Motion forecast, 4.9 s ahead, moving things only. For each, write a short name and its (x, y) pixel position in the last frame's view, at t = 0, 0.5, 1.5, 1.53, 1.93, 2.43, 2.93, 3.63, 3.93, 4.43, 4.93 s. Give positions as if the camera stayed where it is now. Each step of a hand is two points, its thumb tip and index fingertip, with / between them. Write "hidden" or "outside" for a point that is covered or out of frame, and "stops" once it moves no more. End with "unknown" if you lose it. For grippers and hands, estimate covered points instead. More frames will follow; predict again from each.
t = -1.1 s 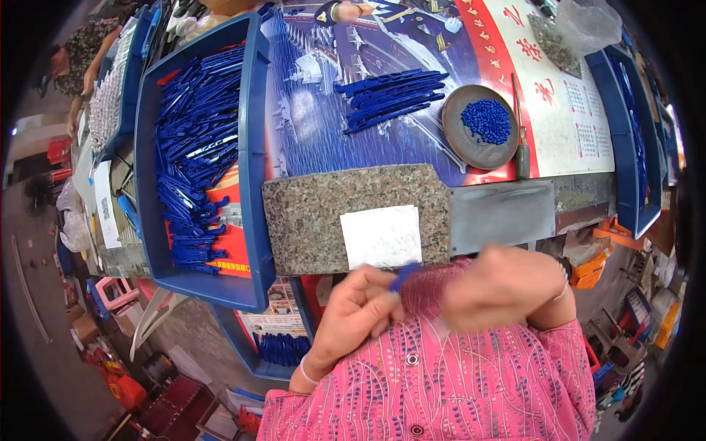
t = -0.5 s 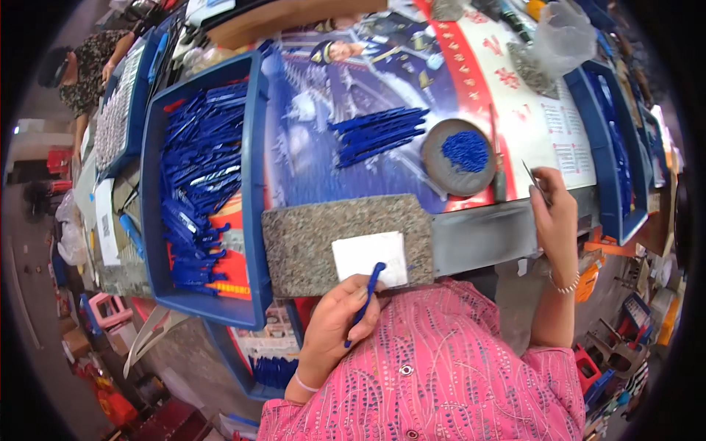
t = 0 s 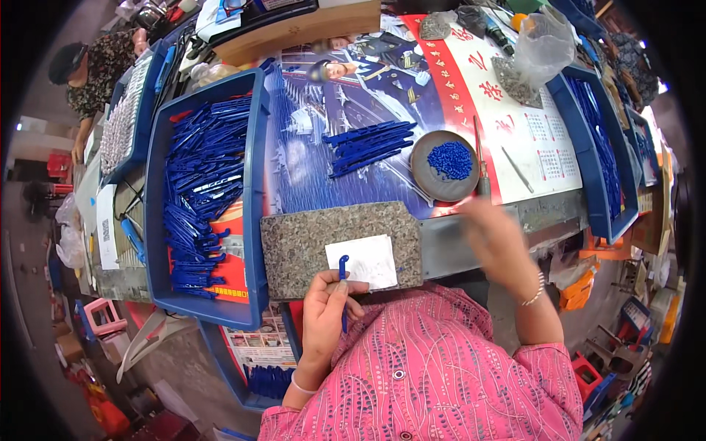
blue plastic hooked strip: (343, 293) (347, 298) (375, 304) (375, 307) (394, 311) (397, 281) (398, 281) (383, 309) (383, 298) (361, 280) (359, 286)
metal file with dark handle: (481, 161) (481, 161) (520, 178) (506, 187) (424, 223) (437, 203) (438, 208) (412, 219) (433, 234) (480, 173) (436, 166)
left hand: (342, 284)/(346, 278) (345, 287)/(349, 279) (375, 297)/(380, 289) (377, 297)/(382, 290) (400, 303)/(402, 299) (398, 290)/(394, 278) (393, 295)/(391, 285) (389, 304)/(394, 292) (385, 302)/(390, 281) (356, 280)/(362, 260) (359, 284)/(363, 269)
right hand: (471, 227)/(465, 208) (443, 288)/(436, 276) (508, 212)/(508, 181) (497, 226)/(494, 196) (415, 275)/(417, 266) (420, 257)/(417, 249) (418, 261)/(416, 253) (401, 262)/(402, 261) (431, 233)/(423, 247) (478, 184)/(477, 178) (450, 182)/(455, 178)

